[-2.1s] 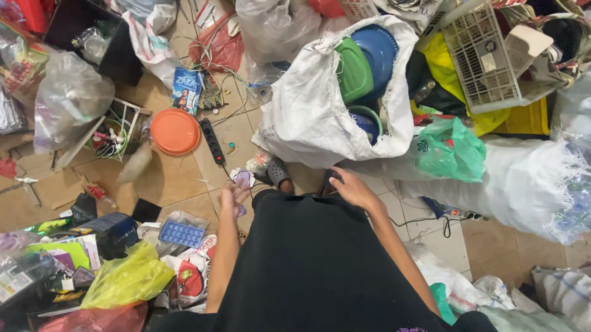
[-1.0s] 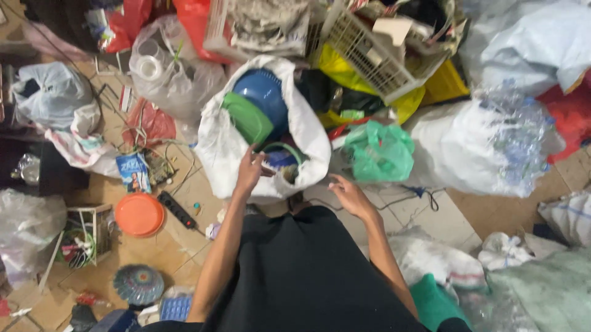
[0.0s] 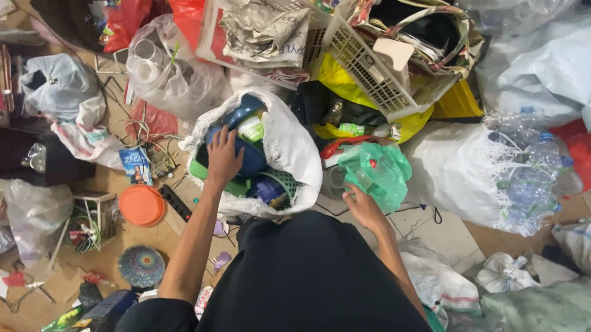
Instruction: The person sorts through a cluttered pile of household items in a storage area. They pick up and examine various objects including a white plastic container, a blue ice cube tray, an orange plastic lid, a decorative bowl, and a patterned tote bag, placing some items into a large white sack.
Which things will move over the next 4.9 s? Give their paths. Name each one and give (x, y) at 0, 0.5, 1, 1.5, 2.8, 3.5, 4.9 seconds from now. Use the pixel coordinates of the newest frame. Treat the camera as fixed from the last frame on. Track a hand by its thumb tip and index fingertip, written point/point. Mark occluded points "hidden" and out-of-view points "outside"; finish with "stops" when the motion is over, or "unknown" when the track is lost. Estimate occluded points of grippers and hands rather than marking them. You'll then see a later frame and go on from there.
large white woven sack: (263, 157) (263, 157) (253, 144) (260, 149) (248, 139) (253, 144) (252, 142)
blue plastic bowl: (240, 152) (225, 160) (231, 149) (245, 116) stops
floral tote bag: (420, 37) (420, 37) (420, 37) (420, 37) (420, 37) (417, 28) (405, 37)
left hand: (244, 151)/(236, 131) (229, 180)/(215, 166) (231, 151)/(205, 134) (274, 191)/(271, 175) (296, 190)/(302, 175) (303, 181)/(305, 166) (313, 171)/(313, 156)
right hand: (346, 196)/(348, 185) (339, 197)/(341, 186) (299, 166)/(301, 147) (335, 150)/(335, 147) (392, 109)/(400, 100) (421, 50)/(434, 7) (416, 73)/(432, 36)

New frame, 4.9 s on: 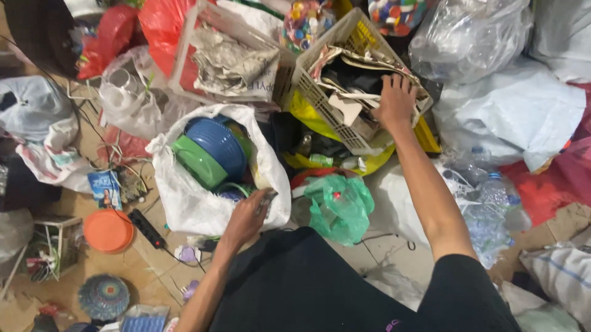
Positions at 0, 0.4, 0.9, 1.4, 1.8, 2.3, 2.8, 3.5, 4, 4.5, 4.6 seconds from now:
large white woven sack: (220, 173) (232, 167) (215, 178) stops
floral tote bag: (362, 81) (366, 88) (378, 69) (350, 107) (316, 154) (287, 134) (266, 238) (204, 230) (204, 222) (180, 205) (171, 185)
bunch of flat black, grey and orange pouches: hidden hidden hidden hidden hidden hidden outside outside (116, 316) (149, 277) (154, 265)
left hand: (268, 207)/(269, 193) (279, 199)/(284, 184) (286, 187)/(291, 173) (306, 169)/(300, 146) (264, 155)/(282, 145) (231, 172)/(254, 160) (220, 186)/(244, 176) (199, 187)/(216, 173) (179, 184)/(193, 167) (138, 204)/(160, 182) (127, 215)/(151, 192)
right hand: (374, 114)/(386, 82) (371, 111)/(380, 96) (381, 81)/(394, 80) unknown

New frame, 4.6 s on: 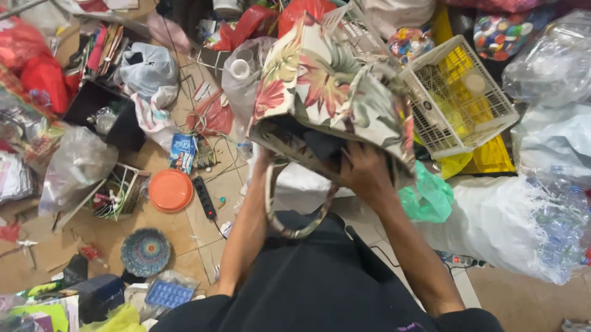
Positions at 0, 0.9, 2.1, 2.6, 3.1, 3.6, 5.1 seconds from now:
floral tote bag: (328, 101) (325, 99) (198, 159) (186, 186) (172, 173) (182, 169) (179, 164)
bunch of flat black, grey and orange pouches: (319, 146) (323, 133) (201, 176) (186, 193) (198, 171) (230, 159) (121, 164)
left hand: (258, 128)/(277, 120) (284, 125)/(281, 118) (167, 194)/(157, 184) (163, 222)/(149, 214) (143, 214)/(104, 208) (127, 202)/(127, 200) (114, 186)/(113, 181)
right hand: (344, 160)/(347, 137) (358, 165)/(352, 140) (256, 174)/(225, 163) (229, 177)/(209, 164) (238, 156)/(227, 141) (264, 147)/(251, 131) (199, 137)/(158, 131)

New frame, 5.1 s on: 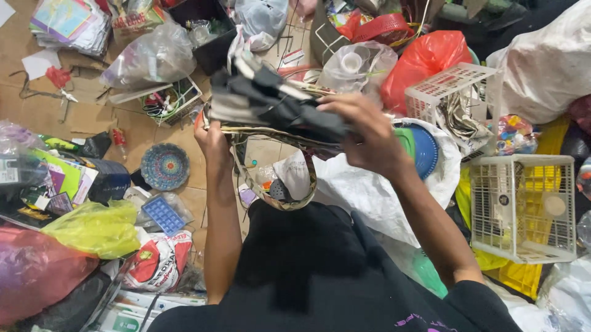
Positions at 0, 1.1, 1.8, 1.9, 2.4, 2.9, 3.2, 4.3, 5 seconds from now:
floral tote bag: (272, 124) (301, 111) (314, 140) (321, 141) (341, 170) (383, 190) (394, 187) (536, 219) (556, 204)
bunch of flat black, grey and orange pouches: (277, 106) (287, 111) (310, 131) (319, 129) (468, 226) (468, 226) (468, 226) hidden hidden
left hand: (213, 109)/(213, 103) (247, 122)/(243, 106) (267, 113)/(264, 103) (273, 115)/(272, 103) (312, 130)/(314, 119) (396, 170)/(397, 155) (414, 179)/(416, 162) (457, 196)/(452, 196) (451, 205)/(450, 210)
right hand: (347, 125)/(333, 100) (310, 128)/(302, 104) (344, 154)/(344, 131) (352, 161)/(353, 135) (391, 209)/(412, 186) (422, 264)/(475, 234) (440, 262)/(483, 237) outside (464, 256)/(458, 247)

